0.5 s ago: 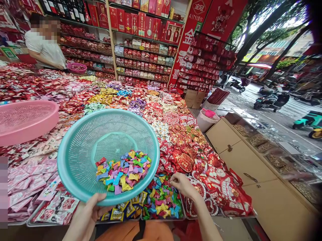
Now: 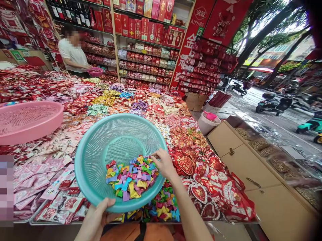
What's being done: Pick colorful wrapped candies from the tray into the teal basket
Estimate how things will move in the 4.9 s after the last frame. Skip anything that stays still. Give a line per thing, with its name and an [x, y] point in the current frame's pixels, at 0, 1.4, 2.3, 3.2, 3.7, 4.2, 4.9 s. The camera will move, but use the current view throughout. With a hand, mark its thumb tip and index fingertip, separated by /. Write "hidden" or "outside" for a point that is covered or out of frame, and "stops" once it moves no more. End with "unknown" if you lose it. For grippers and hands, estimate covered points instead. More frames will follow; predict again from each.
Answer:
teal plastic basket: [121, 161] [107, 157] [109, 159] [110, 159] [101, 155] [105, 156] [107, 157]
small green wrapped candy: hidden hidden [165, 205] [156, 165] hidden hidden hidden
left hand: [116, 197]/[113, 196] [107, 195]/[103, 192] [108, 196]/[105, 193] [108, 196]/[105, 195] [103, 192]/[101, 191] [106, 201]/[103, 193] [107, 192]/[104, 192]
right hand: [151, 156]/[151, 159] [174, 208]/[173, 206] [169, 208]/[167, 211] [155, 167]/[154, 163] [168, 207]/[166, 206] [164, 211]/[167, 212] [164, 205]/[167, 208]

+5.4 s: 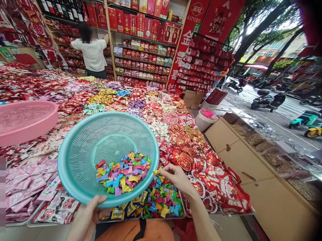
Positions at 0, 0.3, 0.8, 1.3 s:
yellow wrapped candy: [157, 172] [143, 158] hidden hidden
right hand: [160, 171]/[162, 175] [146, 160]/[146, 161] [169, 209]/[168, 204] [167, 212]/[166, 205]

